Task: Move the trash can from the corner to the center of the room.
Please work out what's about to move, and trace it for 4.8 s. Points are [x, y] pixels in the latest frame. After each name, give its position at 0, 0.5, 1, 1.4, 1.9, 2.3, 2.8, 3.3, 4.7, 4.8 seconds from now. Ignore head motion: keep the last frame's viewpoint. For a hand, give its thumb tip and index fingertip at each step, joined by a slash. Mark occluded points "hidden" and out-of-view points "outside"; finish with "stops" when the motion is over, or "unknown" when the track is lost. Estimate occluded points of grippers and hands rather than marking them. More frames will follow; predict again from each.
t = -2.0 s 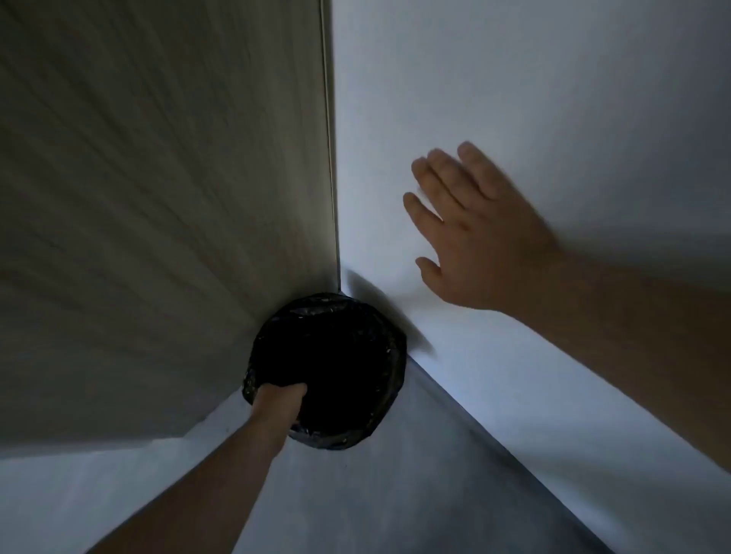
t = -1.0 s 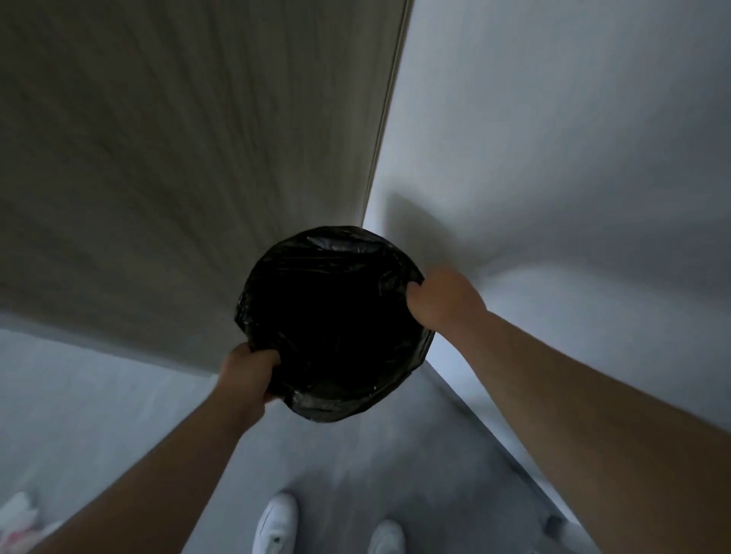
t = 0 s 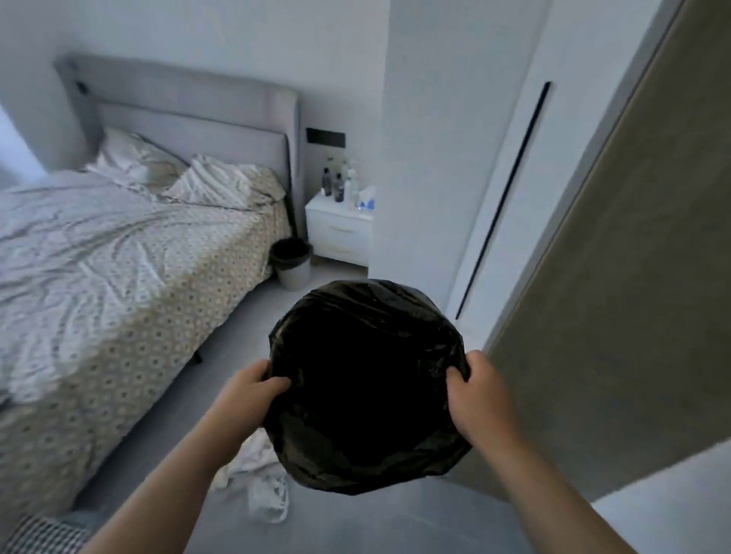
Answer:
black trash can with liner: [367, 386] [202, 340] [189, 270] [169, 230] [154, 220] [172, 245] [257, 325] [295, 361] [328, 441] [328, 441]
left hand: [290, 383]/[295, 380] [123, 353]/[129, 351] [122, 279]/[128, 280] [104, 232]/[109, 233] [104, 217]/[109, 218] [141, 239]/[144, 239] [234, 316]/[232, 318] [275, 348]/[278, 349] [304, 400]/[306, 385] [290, 389]/[294, 380]
right hand: [453, 364]/[458, 380] [280, 313]/[285, 320] [248, 246]/[253, 250] [224, 208]/[227, 210] [203, 207]/[205, 211] [216, 242]/[212, 246] [290, 327]/[287, 332] [325, 368]/[321, 375] [338, 437]/[360, 436] [326, 424]/[344, 418]

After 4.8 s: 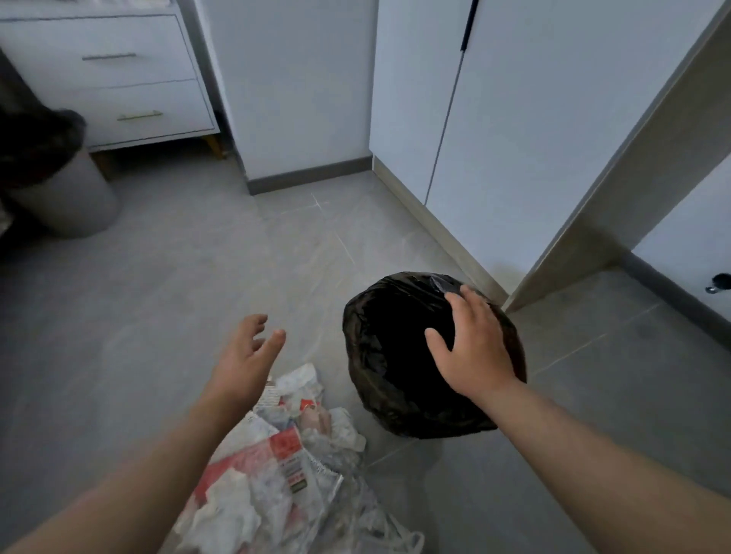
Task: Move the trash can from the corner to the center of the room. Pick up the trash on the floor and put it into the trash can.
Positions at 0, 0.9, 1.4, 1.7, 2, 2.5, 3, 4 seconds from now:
red-printed packet and silver foil pouch: [257, 463] [247, 464] [236, 470] [221, 489] [190, 457] [198, 327] [392, 295] [388, 327]
white tissue and clear plastic wrap: [226, 511] [226, 511] [251, 486] [255, 453] [236, 406] [327, 276] [547, 239] [419, 320]
left hand: [287, 328]/[270, 314] [217, 487]/[189, 482] [197, 481]/[188, 465] [173, 473]/[171, 466] [131, 447]/[129, 448] [100, 305]/[95, 306] [340, 275]/[337, 276] [394, 378]/[376, 332]
right hand: [428, 328]/[446, 294] [235, 455]/[263, 443] [253, 478]/[280, 432] [265, 462]/[279, 430] [247, 419]/[267, 384] [339, 287]/[358, 253] [544, 251]/[558, 238] [401, 342]/[424, 298]

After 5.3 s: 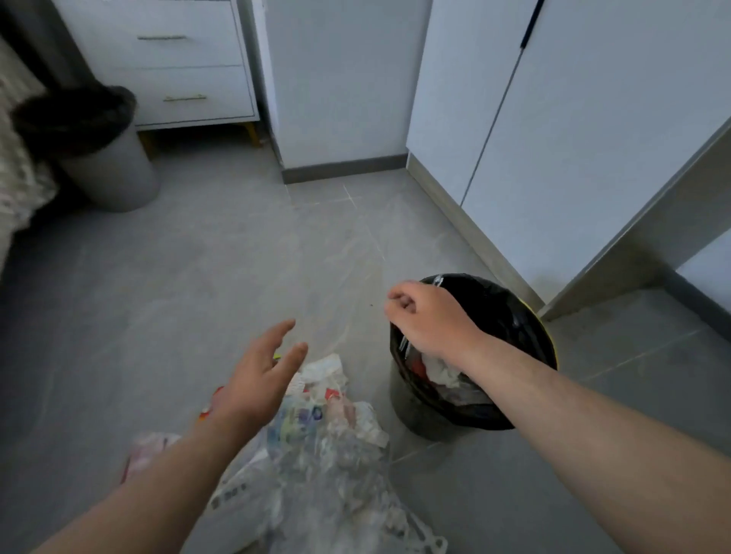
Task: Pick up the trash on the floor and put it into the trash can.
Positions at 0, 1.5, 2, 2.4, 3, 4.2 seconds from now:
white plastic bag with green logo: [234, 503] [185, 412] [234, 290] [399, 257] [462, 324] [433, 316]
clear plastic bag: [326, 480] [289, 433] [404, 249] [634, 187] outside [462, 331]
left hand: [308, 343]/[298, 323] [173, 432]/[164, 434] [218, 300]/[215, 301] [400, 248]/[402, 251] [476, 334]/[477, 339] [454, 386]/[401, 307]
right hand: [385, 303]/[383, 299] [322, 392]/[317, 375] [455, 236]/[462, 213] [691, 179]/[714, 161] outside [432, 368]/[437, 314]

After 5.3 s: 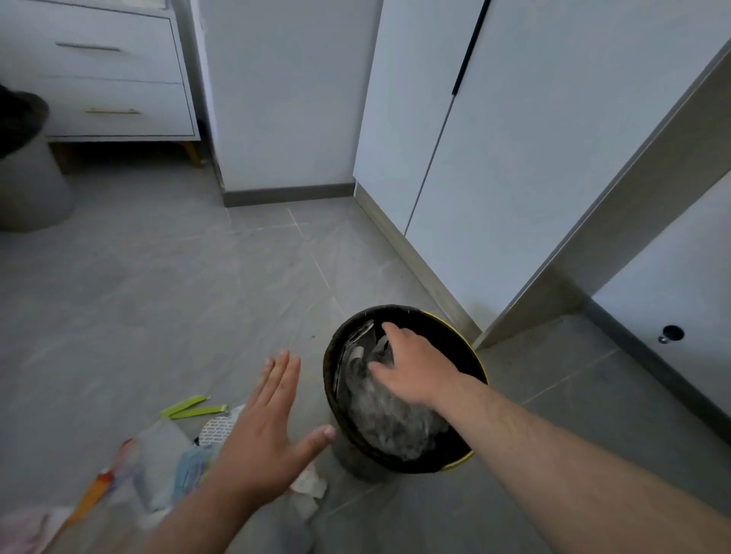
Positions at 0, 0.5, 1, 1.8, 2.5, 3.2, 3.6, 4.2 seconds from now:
small frosted plastic pouch: outside outside outside [73, 506] [370, 343] [413, 394] hidden hidden
small frosted plastic pouch: outside outside [223, 550] [218, 473] [481, 323] [490, 348] [403, 374] [387, 415]
left hand: [333, 434]/[290, 349] [66, 544]/[58, 550] outside [62, 518]/[51, 528] [346, 357]/[342, 361] [389, 417]/[351, 356] [381, 440]/[335, 356] [302, 418]/[277, 360]
right hand: [366, 361]/[383, 321] [218, 455]/[221, 435] outside/[273, 507] [239, 455]/[241, 456] [484, 312]/[484, 313] [483, 342]/[480, 345] [364, 403]/[375, 381] [340, 369]/[340, 375]

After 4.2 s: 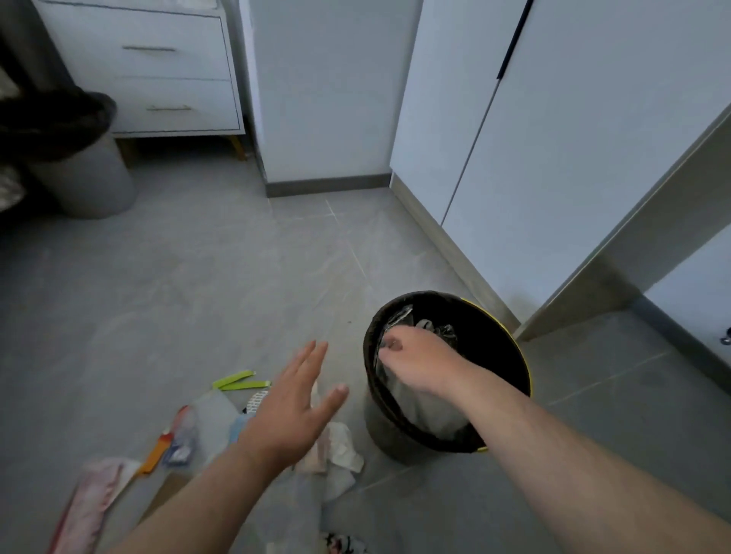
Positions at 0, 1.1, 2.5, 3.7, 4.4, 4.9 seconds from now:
frosted zip pouch: hidden outside [460, 393] hidden hidden hidden
frosted plastic pouch: [286, 508] [281, 517] [532, 308] [425, 401] [449, 388] [449, 388]
brown cardboard piece: [167, 493] [167, 493] [167, 493] [167, 493] [167, 493] [185, 534]
left hand: [350, 387]/[324, 336] [183, 532]/[175, 530] [420, 335]/[418, 342] [396, 368]/[383, 320] [138, 453]/[141, 463] [179, 532]/[142, 514]
right hand: [383, 348]/[381, 354] [287, 505]/[296, 496] [557, 311]/[559, 303] [405, 374]/[412, 372] [257, 433]/[261, 408] [302, 442]/[302, 432]

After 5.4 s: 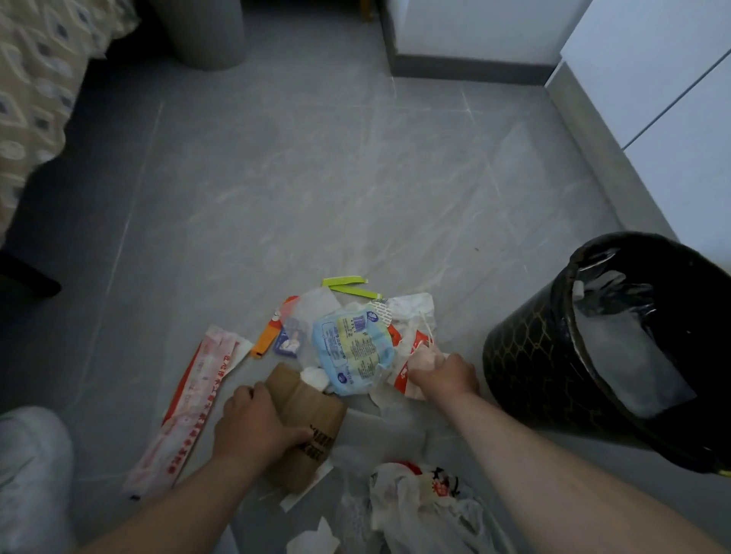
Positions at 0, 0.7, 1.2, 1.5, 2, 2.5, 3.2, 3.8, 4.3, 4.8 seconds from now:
brown cardboard piece: [300, 425] [294, 406] [457, 327] [619, 332] [638, 361] [612, 366] stops
pink and white face masks: [424, 368] [449, 368] [718, 300] outside outside outside [602, 332] [598, 335] [621, 350] [621, 350]
red and clear wrapper: [411, 360] [417, 371] [436, 385] [436, 385] [436, 385] [436, 385] [436, 385] [436, 385] [436, 385] [429, 366]
left hand: [316, 429]/[263, 382] [294, 390]/[280, 374] [450, 308]/[414, 304] [630, 308]/[570, 300] [631, 329]/[615, 330] [635, 415]/[595, 316] [630, 377]/[589, 300] [639, 378]/[599, 295] [348, 402]/[316, 361] [344, 343]/[319, 329]
right hand: [404, 366]/[435, 365] [455, 377]/[449, 361] outside outside outside outside [560, 359]/[574, 324] [631, 329]/[639, 296] [454, 349]/[456, 329] [416, 351]/[424, 358]

